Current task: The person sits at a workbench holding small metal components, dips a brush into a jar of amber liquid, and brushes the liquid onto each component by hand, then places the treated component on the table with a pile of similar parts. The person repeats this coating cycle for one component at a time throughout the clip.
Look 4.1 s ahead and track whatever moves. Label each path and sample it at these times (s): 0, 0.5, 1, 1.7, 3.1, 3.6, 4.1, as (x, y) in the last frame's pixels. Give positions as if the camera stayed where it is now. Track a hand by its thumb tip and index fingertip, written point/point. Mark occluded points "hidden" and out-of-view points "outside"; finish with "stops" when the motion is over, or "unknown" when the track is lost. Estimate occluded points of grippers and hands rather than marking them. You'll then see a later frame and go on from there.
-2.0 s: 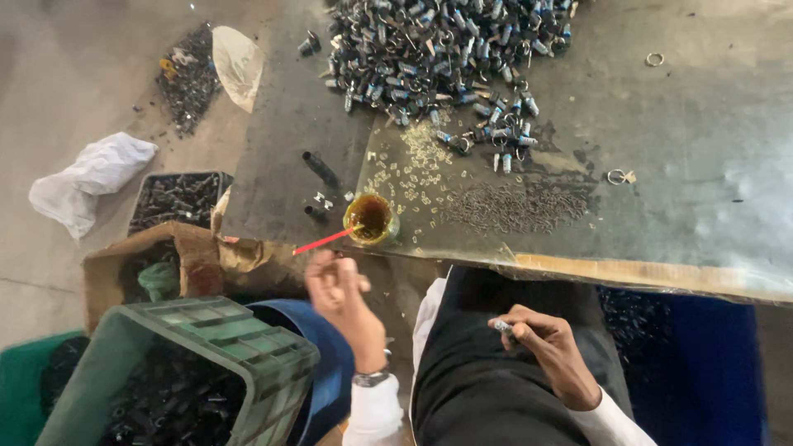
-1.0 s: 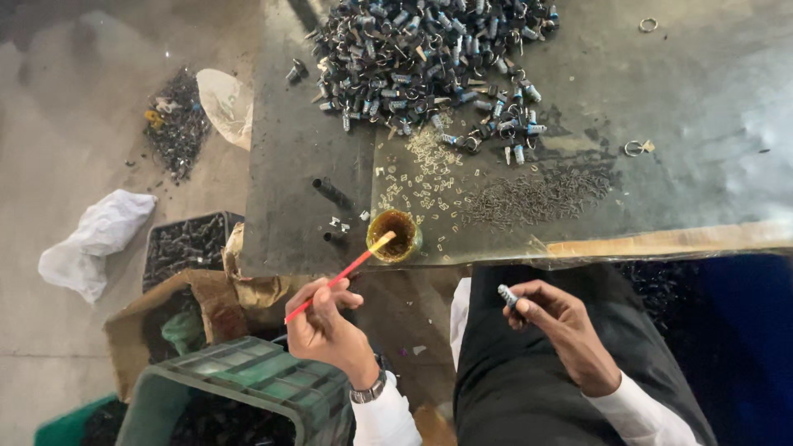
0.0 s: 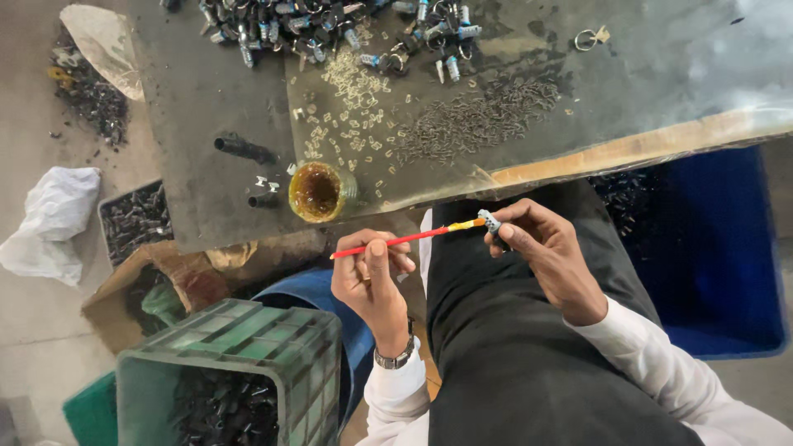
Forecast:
red-handled brush: (409, 238) (434, 225) (244, 265) (263, 228) stops
metal lock cylinder with key: (491, 224) (514, 215) (629, 201) hidden hidden hidden hidden
metal lock cylinder with key: (452, 67) (452, 67) (452, 67) hidden (568, 228) (563, 212) (535, 213)
left hand: (377, 239)/(383, 238) (396, 228)/(399, 227) (226, 266)/(228, 264) (458, 57)/(430, 72) (522, 169)/(512, 143) (514, 199)/(513, 192) (506, 227)/(506, 217)
right hand: (505, 229)/(494, 221) (530, 217)/(513, 215) (638, 203)/(636, 192) (597, 226)/(601, 203) (574, 232)/(549, 240) (574, 211)/(556, 226) (557, 209)/(534, 221)

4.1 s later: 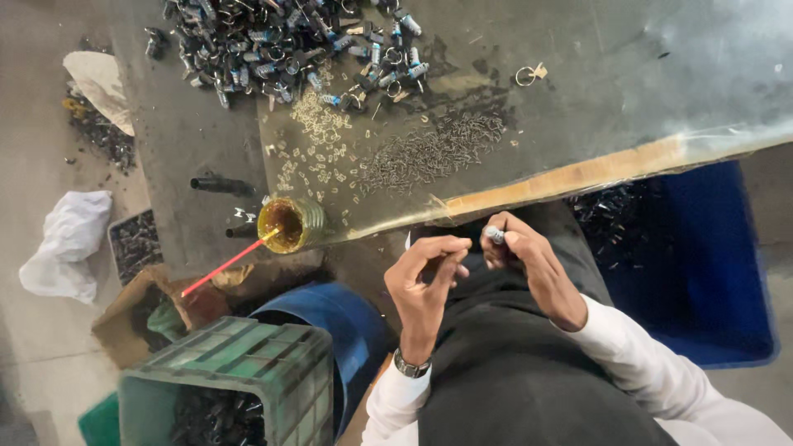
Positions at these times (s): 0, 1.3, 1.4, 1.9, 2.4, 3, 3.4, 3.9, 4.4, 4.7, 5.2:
red-handled brush: (230, 261) (230, 261) (230, 261) (230, 261) (230, 261) (231, 263) (217, 223) (228, 238) (231, 256) (236, 279) (358, 281)
metal lock cylinder with key: (494, 235) (488, 248) (487, 248) (484, 251) (486, 269) (477, 273) (468, 271) (470, 268) (470, 272) (467, 273) (464, 268)
left hand: (460, 252)/(459, 243) (472, 250)/(469, 241) (471, 251)/(469, 242) (471, 260)/(461, 231) (272, 281)/(251, 274) (231, 255)/(233, 251) (217, 215)/(222, 214) (224, 235)/(229, 229) (227, 248)/(233, 245) (221, 276)/(233, 269) (329, 280)/(343, 274)
right hand: (510, 233)/(491, 244) (489, 263)/(504, 245) (489, 264)/(505, 246) (501, 262)/(505, 247) (487, 273)/(489, 256) (486, 282)/(477, 258) (476, 282)/(470, 261) (476, 278)/(472, 259) (479, 286)/(471, 262) (472, 286)/(469, 264) (464, 286)/(471, 260)

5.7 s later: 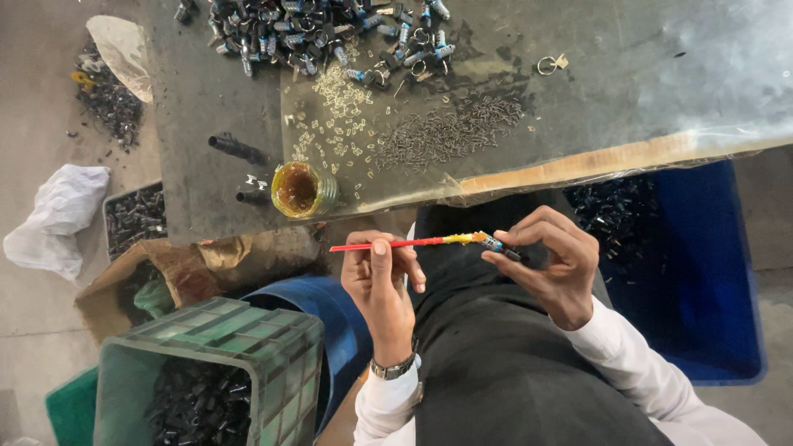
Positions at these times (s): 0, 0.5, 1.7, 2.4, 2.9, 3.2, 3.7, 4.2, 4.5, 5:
red-handled brush: (408, 243) (403, 245) (399, 251) (353, 253) (242, 202) stops
metal lock cylinder with key: (357, 76) (357, 76) (357, 76) (357, 76) (357, 76) (357, 76) (346, 94) (499, 245) (530, 247) (519, 238)
left hand: (377, 243)/(388, 243) (373, 240)/(384, 244) (369, 246)/(380, 249) (322, 251)/(332, 254) (238, 265)/(230, 259) (365, 144)/(362, 134) (358, 100)/(345, 86) (439, 179)/(446, 163) (452, 180)/(464, 155) (495, 196)/(483, 167)
right hand: (485, 254)/(502, 234) (487, 251)/(503, 232) (486, 255)/(498, 247) (491, 255)/(504, 243) (612, 215)/(632, 203) (607, 217)/(618, 199) (551, 248)/(558, 236) (489, 251)/(485, 253) (522, 256)/(519, 254) (525, 245)/(512, 242)

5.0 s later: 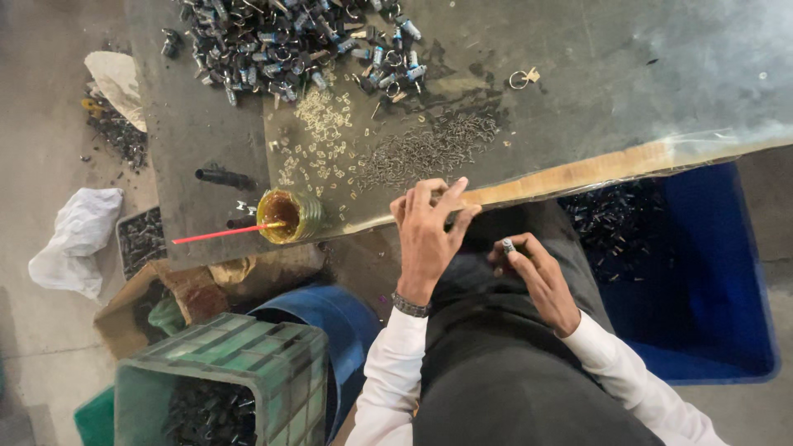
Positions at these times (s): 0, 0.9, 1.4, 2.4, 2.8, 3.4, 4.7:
red-handled brush: (228, 233) (228, 233) (228, 233) (236, 230) (232, 273) (355, 269) (375, 265)
metal lock cylinder with key: (508, 248) (494, 255) (489, 256) (477, 264) (462, 261) stops
left hand: (477, 210)/(464, 183) (484, 256)/(480, 248) (479, 258)/(474, 248) (235, 223)/(223, 222) (227, 274)/(236, 268) (338, 270)/(349, 264) (359, 261)/(368, 260)
right hand: (514, 254)/(502, 252) (493, 268)/(497, 262) (491, 270)/(493, 257) (484, 276)/(481, 265) (468, 271)/(472, 264) (460, 273)/(467, 262) (460, 274)/(467, 262)

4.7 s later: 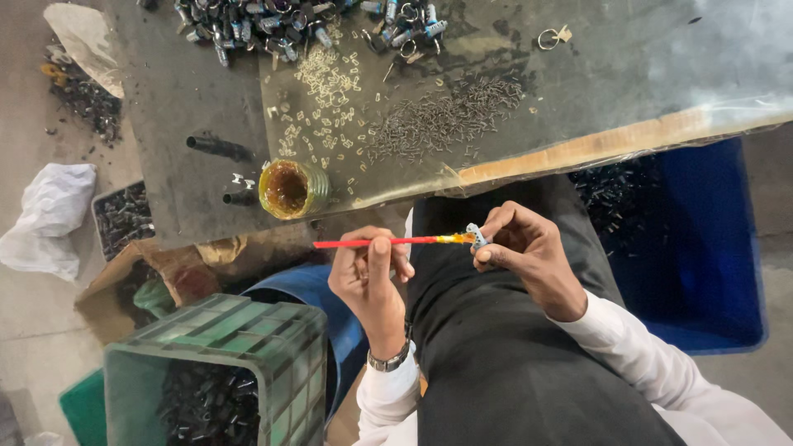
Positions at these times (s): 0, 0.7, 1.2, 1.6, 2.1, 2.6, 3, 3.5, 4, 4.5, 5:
red-handled brush: (394, 242) (328, 247) (231, 221) stops
metal lock cylinder with key: (477, 238) (496, 230) hidden hidden hidden hidden hidden hidden hidden hidden hidden
metal lock cylinder with key: hidden hidden hidden (375, 38) (545, 205) (555, 223) (538, 215) (527, 214) (522, 212) (504, 213) (506, 222)
left hand: (375, 237)/(383, 236) (311, 250)/(316, 246) (292, 244)/(279, 234) (398, 46)/(386, 37) (511, 222)/(512, 207) (451, 179)/(455, 166) (459, 180)/(458, 164) (461, 188)/(451, 177) (459, 188)/(448, 186) (477, 225)/(474, 220) (493, 225)/(487, 218)
right hand: (480, 251)/(486, 238) (502, 243)/(509, 232) (628, 187)/(640, 176) (572, 210)/(571, 199) (544, 194)/(486, 213) (561, 221)/(531, 225) (549, 219)/(524, 224) (533, 222)/(516, 220) (521, 220)/(513, 215) (508, 223)/(504, 218) (513, 232)/(513, 230)

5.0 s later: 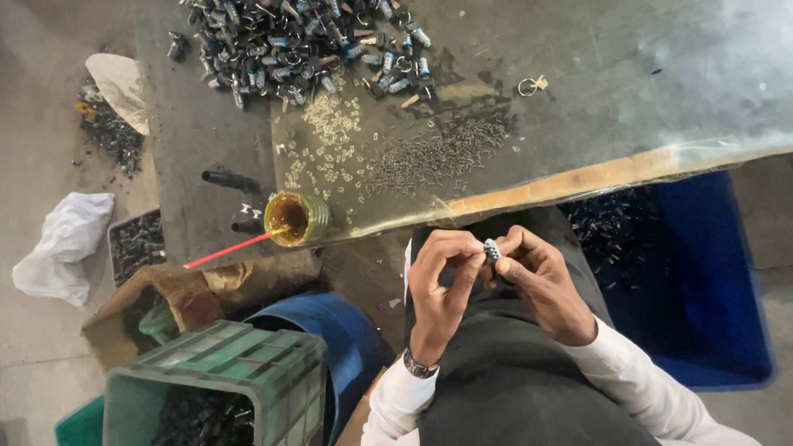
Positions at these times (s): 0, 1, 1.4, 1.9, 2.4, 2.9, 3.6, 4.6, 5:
red-handled brush: (235, 248) (235, 248) (239, 247) (254, 259) (399, 241) (403, 256) (408, 258) (253, 255) (253, 255)
metal lock cylinder with key: (492, 251) (493, 272) (474, 259) (476, 251) (489, 234) (488, 247) (483, 246) hidden hidden
left hand: (479, 254)/(473, 248) (380, 259)/(383, 251) (239, 241)/(229, 241) (237, 279)/(247, 269) (359, 255)/(370, 245) (358, 272)/(366, 264) (363, 274)/(369, 265) (271, 289)/(266, 281) (378, 76)/(369, 45)
right hand: (499, 261)/(500, 259) (500, 284)/(500, 274) (479, 270)/(477, 262) (480, 262)/(476, 257) (496, 246)/(494, 245) (498, 259)/(499, 252) (491, 257)/(493, 252) (618, 224)/(617, 206) (591, 211)/(603, 190)

